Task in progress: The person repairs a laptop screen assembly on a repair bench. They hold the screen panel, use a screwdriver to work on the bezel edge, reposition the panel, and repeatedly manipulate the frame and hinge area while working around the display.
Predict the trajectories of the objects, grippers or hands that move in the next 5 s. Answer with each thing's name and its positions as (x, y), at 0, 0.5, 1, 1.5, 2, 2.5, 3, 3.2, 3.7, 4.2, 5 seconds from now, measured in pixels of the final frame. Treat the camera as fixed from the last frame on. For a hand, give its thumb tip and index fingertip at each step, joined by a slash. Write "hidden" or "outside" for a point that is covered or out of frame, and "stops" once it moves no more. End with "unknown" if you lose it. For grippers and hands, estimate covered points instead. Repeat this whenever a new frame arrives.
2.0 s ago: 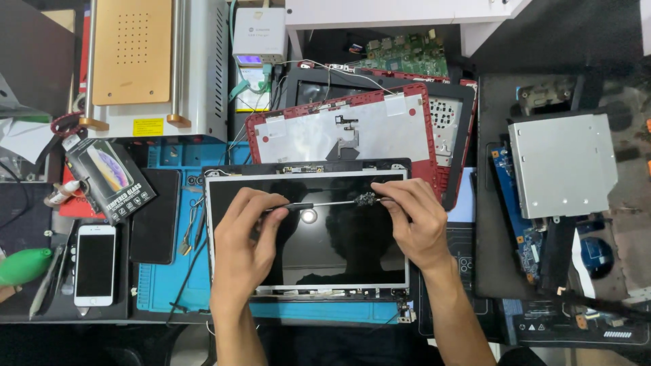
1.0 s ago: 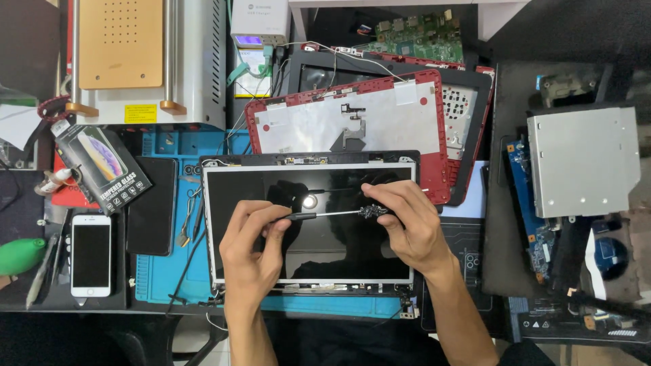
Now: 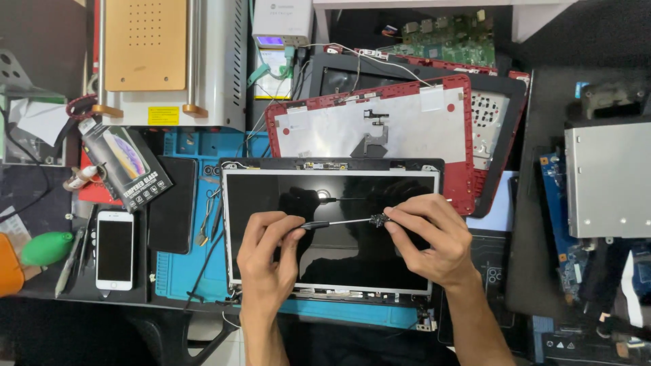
black-handled precision screwdriver with a magnetic cluster of screws: (337, 223) (338, 227) (339, 209) (334, 214) (329, 263) (323, 294) (305, 278) (305, 271) (317, 263) stops
left hand: (300, 229)/(298, 219) (304, 234)/(301, 226) (305, 223)/(303, 217) (303, 221)/(301, 217) (297, 266)/(294, 261) (291, 298)/(291, 291) (275, 284)/(272, 280) (268, 280)/(265, 276) (283, 276)/(278, 268) stops
right hand: (390, 220)/(391, 211) (392, 211)/(391, 208) (389, 202)/(386, 195) (384, 206)/(380, 198) (382, 211)/(381, 188) (378, 215)/(378, 198) (380, 232)/(374, 222) (371, 254)/(365, 242) (366, 257)/(365, 246) (367, 253)/(365, 240) (369, 252)/(366, 242)

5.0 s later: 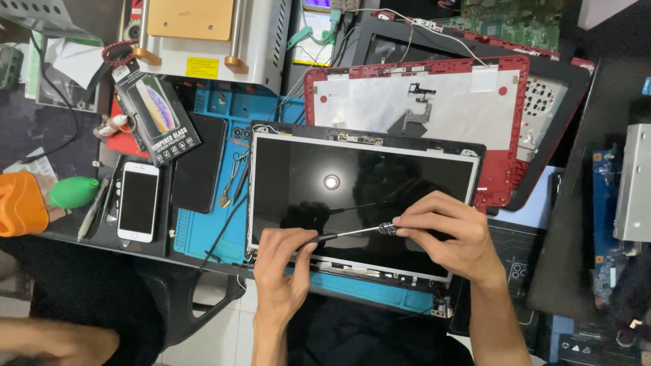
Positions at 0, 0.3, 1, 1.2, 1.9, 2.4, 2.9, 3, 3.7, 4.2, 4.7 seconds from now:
black-handled precision screwdriver with a magnetic cluster of screws: (345, 234) (345, 235) (347, 234) (349, 233) (352, 231) (357, 233) (359, 233) (359, 232) (361, 230) (362, 226) (368, 232)
left hand: (312, 243)/(311, 234) (311, 244)/(310, 233) (313, 243)/(313, 235) (314, 244)/(314, 235) (319, 241)/(317, 233) (321, 247)/(324, 237) (323, 248)/(324, 237) (323, 246)/(325, 236) (325, 248)/(326, 235) (322, 246)/(319, 236) (323, 247)/(320, 238)
right hand: (401, 230)/(400, 220) (401, 229)/(399, 219) (404, 228)/(404, 220) (405, 229)/(404, 219) (405, 235)/(407, 213) (402, 226)/(405, 212) (403, 225)/(406, 210) (404, 223)/(406, 210) (407, 221)/(409, 212) (433, 208)/(439, 202) (433, 210)/(440, 206)

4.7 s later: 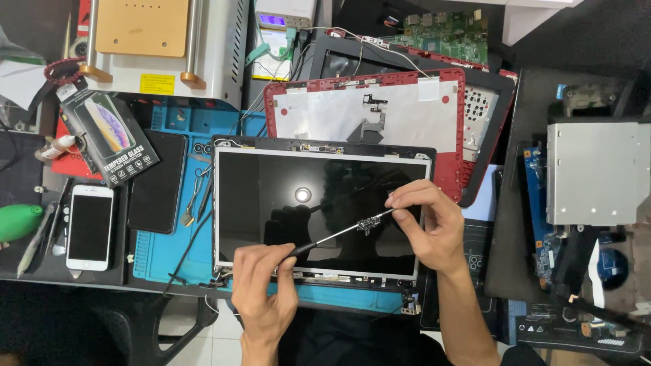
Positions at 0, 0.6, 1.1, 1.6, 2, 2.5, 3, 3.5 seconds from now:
black-handled precision screwdriver with a magnetic cluster of screws: (334, 236) (334, 236) (336, 236) (350, 217) (391, 180) (406, 166) (435, 157) hidden
left hand: (291, 255)/(287, 246) (290, 253)/(287, 245) (292, 253)/(290, 245) (307, 237)/(304, 226) (360, 202)/(359, 183) (378, 189)/(385, 167) (410, 190)/(418, 158) (419, 183)/(432, 162)
right hand: (394, 210)/(399, 205) (395, 210)/(401, 205) (396, 214)/(401, 209) (406, 197)/(415, 183) (420, 178)/(439, 159) (417, 179)/(432, 157) stops

